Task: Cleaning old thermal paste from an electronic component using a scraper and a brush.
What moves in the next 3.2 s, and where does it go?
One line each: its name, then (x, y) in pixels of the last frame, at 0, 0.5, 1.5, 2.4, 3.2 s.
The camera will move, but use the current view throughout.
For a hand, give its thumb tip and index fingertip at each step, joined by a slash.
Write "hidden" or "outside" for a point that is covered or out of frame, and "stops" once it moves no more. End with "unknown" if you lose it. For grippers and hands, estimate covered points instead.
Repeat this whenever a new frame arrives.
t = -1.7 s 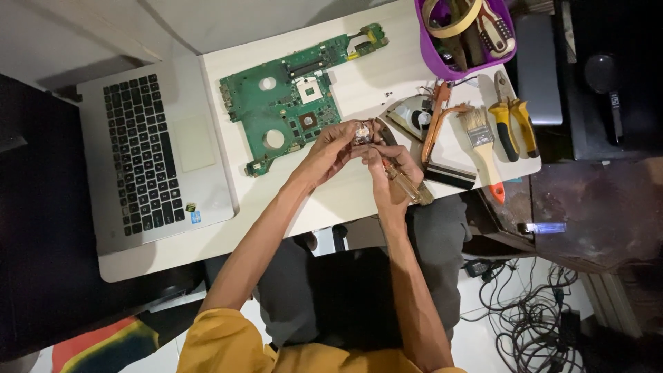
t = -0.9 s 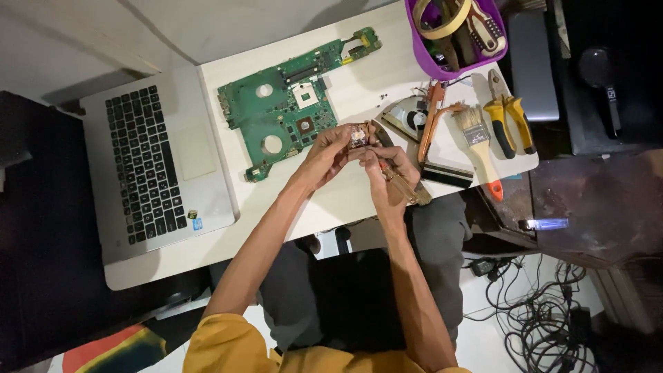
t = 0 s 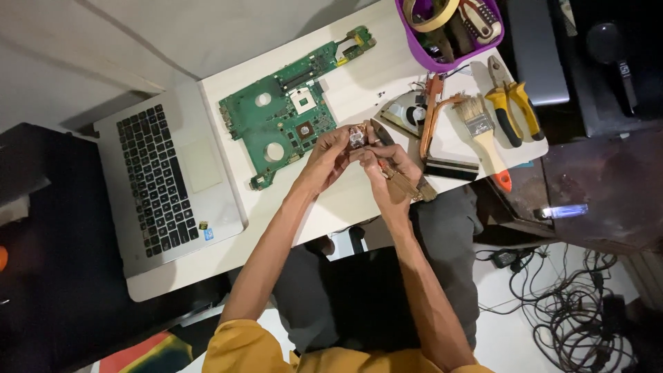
left hand: (348, 128)/(370, 127) (343, 131)/(364, 131) (341, 124)/(363, 134) stops

